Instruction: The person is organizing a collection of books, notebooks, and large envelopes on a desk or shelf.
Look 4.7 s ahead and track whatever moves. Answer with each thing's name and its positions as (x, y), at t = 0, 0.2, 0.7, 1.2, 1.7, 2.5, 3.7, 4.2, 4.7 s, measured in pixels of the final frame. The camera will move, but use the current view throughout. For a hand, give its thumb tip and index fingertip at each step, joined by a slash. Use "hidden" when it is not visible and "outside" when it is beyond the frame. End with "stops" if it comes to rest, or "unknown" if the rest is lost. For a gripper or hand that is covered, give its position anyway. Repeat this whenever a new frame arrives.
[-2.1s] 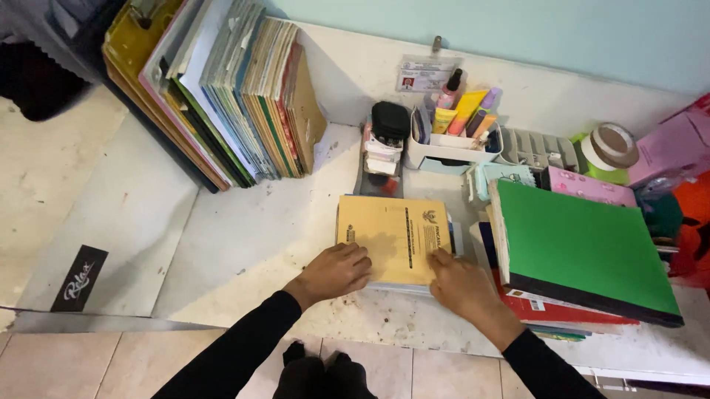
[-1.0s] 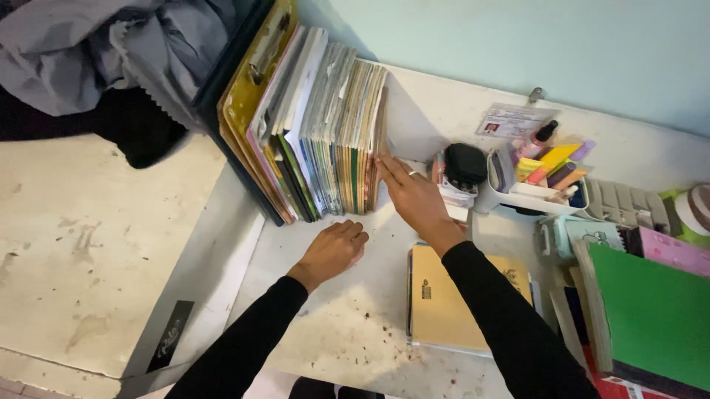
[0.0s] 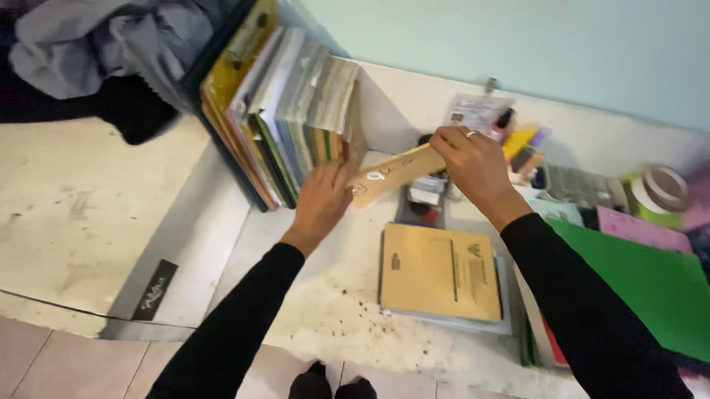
brown notebook with loose white paper: (397, 172) (426, 187) (425, 265) (428, 269) (432, 288) (432, 288) (432, 288) hidden hidden
brown printed notebook: (355, 127) (355, 127) (355, 127) (355, 127) (355, 127) (362, 132) (439, 254) (437, 271) (433, 282)
left hand: (352, 190)/(349, 165) (365, 203)/(369, 196) (382, 307)/(404, 299) (382, 312)/(403, 304) (344, 260)/(351, 252) (322, 233)/(323, 229) (398, 282)/(410, 275) (387, 308)/(405, 302) (380, 285)/(387, 279)
right hand: (446, 151)/(436, 145) (488, 187)/(479, 181) (487, 317)/(482, 309) (487, 327)/(477, 314) (402, 227)/(395, 212) (382, 172)/(366, 149) (488, 298)/(486, 291) (490, 324)/(486, 314) (443, 275)/(440, 267)

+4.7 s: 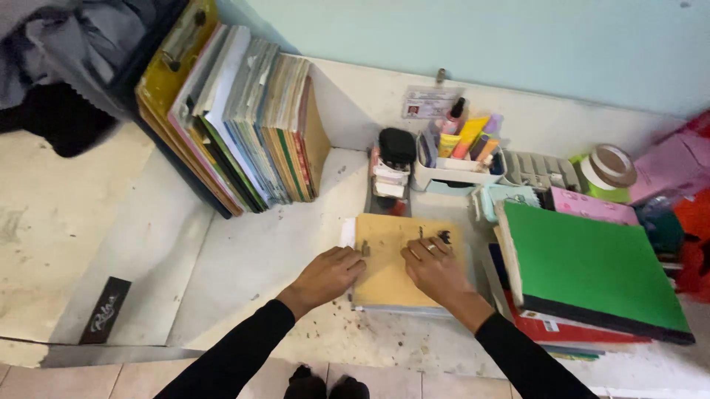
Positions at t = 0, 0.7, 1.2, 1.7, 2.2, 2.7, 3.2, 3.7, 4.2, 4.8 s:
brown printed notebook: (316, 135) (311, 123) (322, 130) (364, 171) (404, 246) (406, 258) (399, 261) stops
brown printed notebook: hidden hidden hidden (312, 135) (312, 135) (312, 135) (312, 135) (313, 128) (324, 128) (373, 181)
left hand: (351, 277)/(357, 270) (291, 243)/(295, 236) (294, 240)/(298, 237) (316, 202)/(319, 180) (370, 279)/(379, 269) (370, 302)/(370, 290) (332, 265)/(330, 261) (291, 240)/(289, 238) (292, 231)/(291, 228) (327, 202)/(331, 195)
right hand: (411, 261)/(407, 253) (328, 169)/(313, 145) (334, 153)/(330, 146) (408, 164)/(398, 158) (461, 279)/(462, 277) (460, 300)/(459, 295) (394, 242)/(398, 240) (330, 164)/(310, 142) (331, 155)/(324, 147) (419, 187)/(417, 181)

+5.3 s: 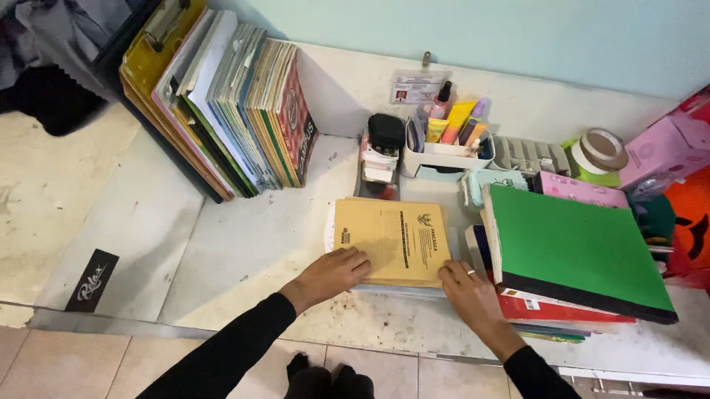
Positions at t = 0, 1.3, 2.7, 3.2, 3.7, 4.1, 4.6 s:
brown printed notebook: (390, 238) (390, 254) (390, 254) hidden hidden hidden hidden
red plaid notebook: (297, 120) (297, 120) (385, 176) (390, 235) (389, 281) stops
plain tan notebook: hidden hidden (291, 110) (291, 110) (291, 110) (288, 105) (323, 141)
left hand: (354, 278)/(364, 266) (289, 223)/(285, 221) (339, 216)/(351, 201) (354, 285)/(361, 275) (289, 199)/(291, 191) (259, 179)/(259, 172) (289, 170)/(288, 155)
right hand: (445, 281)/(444, 274) (336, 168)/(321, 147) (448, 215)/(443, 207) (448, 278)/(440, 265) (332, 182)/(325, 171) (296, 135)/(279, 119) (348, 127)/(339, 118)

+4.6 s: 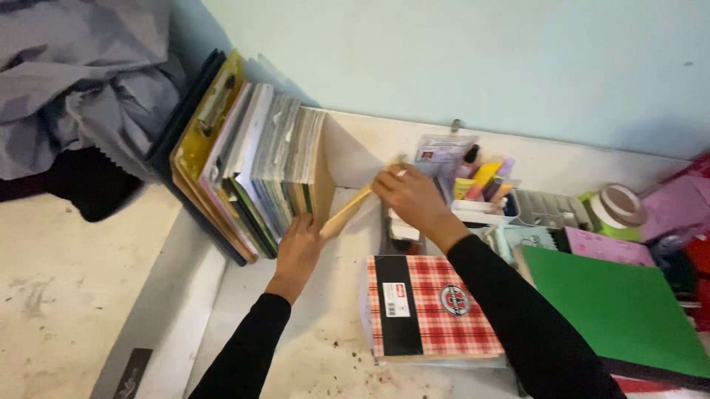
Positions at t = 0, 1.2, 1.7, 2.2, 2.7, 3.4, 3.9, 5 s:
plain tan notebook: (355, 205) (424, 293) (436, 309) (436, 309) (436, 309) (436, 309) hidden hidden
brown printed notebook: (323, 177) (323, 177) (323, 177) (327, 170) (343, 172) (433, 276) (426, 300) (433, 325)
left hand: (321, 236)/(321, 221) (394, 355)/(395, 339) (333, 297)/(334, 289) (308, 282)/(310, 274) (323, 255)/(319, 237) (397, 313)/(411, 304) (391, 362)/(404, 348) (307, 266)/(307, 257)
right hand: (386, 196)/(377, 188) (495, 343)/(485, 331) (388, 237)/(379, 218) (346, 199)/(336, 180) (352, 195)/(349, 190) (508, 308)/(499, 294) (496, 358)/(487, 335) (342, 204)/(329, 186)

